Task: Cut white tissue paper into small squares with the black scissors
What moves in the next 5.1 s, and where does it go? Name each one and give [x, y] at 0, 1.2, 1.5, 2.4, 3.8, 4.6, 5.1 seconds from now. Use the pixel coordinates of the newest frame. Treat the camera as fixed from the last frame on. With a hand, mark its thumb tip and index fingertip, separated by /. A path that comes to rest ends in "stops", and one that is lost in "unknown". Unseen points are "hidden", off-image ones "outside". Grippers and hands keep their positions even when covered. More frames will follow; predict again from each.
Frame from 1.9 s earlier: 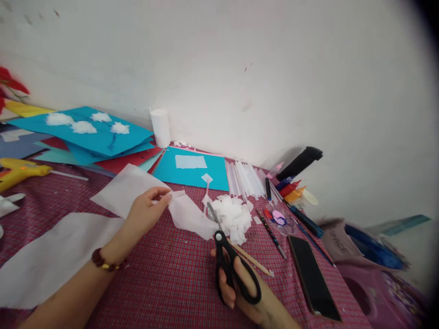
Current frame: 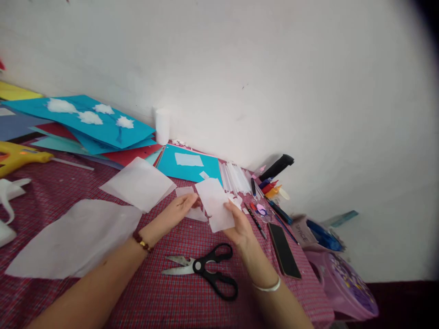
black-handled scissors: [200, 266] [200, 266] [200, 266] [200, 266] [201, 264] [220, 225] [216, 223]
white tissue paper piece: [215, 204] [211, 214] [212, 213] [211, 210] [181, 187] [175, 186] [184, 195]
white tissue paper offcut: [192, 205] [209, 193] stops
left hand: [198, 196]/[205, 201] [204, 210]/[205, 210] [199, 208]/[201, 207] [198, 195]/[196, 184] [178, 186]/[176, 185] [172, 185]/[169, 184] [175, 187]/[176, 183]
right hand: [223, 203]/[218, 199] [225, 218]/[225, 219] [229, 217]/[227, 214] [229, 228]/[223, 220] [230, 276]/[213, 255] [241, 247]/[219, 231] [238, 239]/[218, 232]

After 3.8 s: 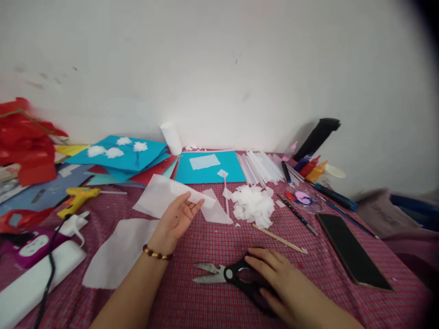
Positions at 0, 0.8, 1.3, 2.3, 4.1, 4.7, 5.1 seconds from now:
black-handled scissors: [231, 273] [239, 232] [236, 230] [236, 230] [241, 231] hidden hidden
white tissue paper piece: [193, 196] [189, 195] [199, 203] [205, 204] [221, 219] [222, 222] [228, 228]
left hand: [191, 195]/[187, 195] [187, 195]/[182, 195] [190, 195]/[188, 192] [212, 209]/[212, 201] [215, 208]/[220, 209] [219, 212]/[220, 214] [229, 220]/[232, 222]
right hand: [268, 288]/[243, 263] [268, 259]/[242, 238] [264, 247]/[241, 238] [262, 240]/[241, 241] [262, 248]/[245, 242] unknown

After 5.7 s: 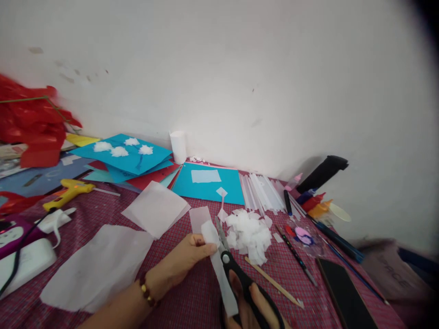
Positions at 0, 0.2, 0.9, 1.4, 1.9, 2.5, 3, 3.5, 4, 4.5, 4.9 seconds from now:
black-handled scissors: [227, 261] [230, 259] [254, 245] [232, 289] outside stops
white tissue paper piece: [219, 265] [214, 263] [208, 252] [179, 215] [188, 266] [185, 268] [187, 268] [188, 275] [189, 279] [204, 262] [204, 258]
left hand: [221, 248]/[223, 255] [225, 254]/[223, 269] [217, 245]/[216, 237] [185, 200]/[191, 210] [205, 238]/[201, 252] [195, 238]/[199, 259] [198, 261]/[194, 266] [202, 267]/[199, 271] [201, 273]/[199, 272] [201, 258]/[196, 261] [199, 251]/[198, 244]
right hand: [250, 283]/[224, 277] [253, 281]/[226, 277] [278, 268]/[246, 253] outside/[235, 284] [217, 285]/[216, 272] [202, 250]/[208, 257] [209, 249]/[210, 248] [209, 259]/[204, 259] [203, 267]/[207, 266] [222, 245]/[225, 251] [221, 243]/[224, 250]

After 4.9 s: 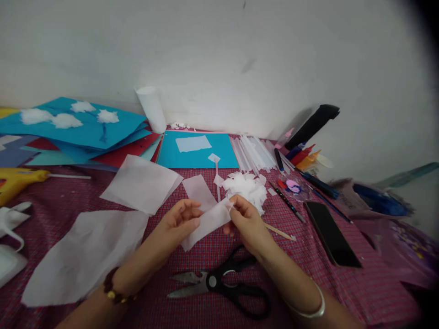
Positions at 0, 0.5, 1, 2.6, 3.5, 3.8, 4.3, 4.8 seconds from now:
black-handled scissors: [215, 281] [215, 281] [215, 281] [255, 229] [254, 210] [254, 204] [254, 208] [252, 212]
white tissue paper piece: [209, 223] [207, 226] [226, 219] [199, 208] [229, 193] [229, 192] [226, 179] [233, 195]
left hand: [202, 218]/[199, 212] [219, 236]/[220, 226] unknown
right hand: [224, 206]/[228, 212] [215, 217]/[219, 224] [243, 204]/[246, 208] [282, 272]/[248, 229] [271, 229]/[253, 226] [270, 219]/[254, 221] [274, 221]/[250, 220] [272, 228]/[248, 224]

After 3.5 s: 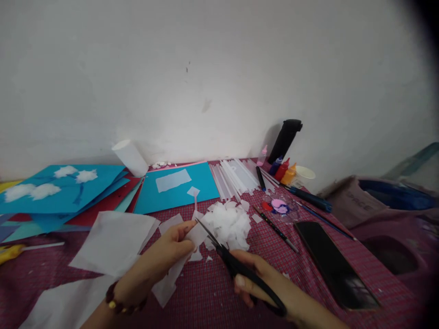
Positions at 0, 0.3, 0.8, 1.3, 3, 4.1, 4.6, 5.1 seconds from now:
black-handled scissors: [224, 254] [226, 247] [225, 251] [223, 256] [250, 233] [225, 261] [237, 238] [235, 242]
white tissue paper piece: [193, 241] [195, 238] [191, 224] [201, 239] [209, 206] [203, 239] [211, 221] [199, 211]
left hand: [197, 250]/[205, 242] [199, 241]/[197, 242] [195, 222]/[188, 228] [208, 238]/[205, 242] [208, 209]/[205, 212] [204, 239]/[202, 243] [214, 218]/[214, 227] [205, 212]/[200, 213]
right hand: [235, 284]/[226, 277] [234, 268]/[228, 268] [242, 268]/[224, 268] [236, 281]/[222, 274] [266, 246]/[239, 245] [231, 289]/[221, 279] [243, 256]/[234, 259] [246, 256]/[235, 264]

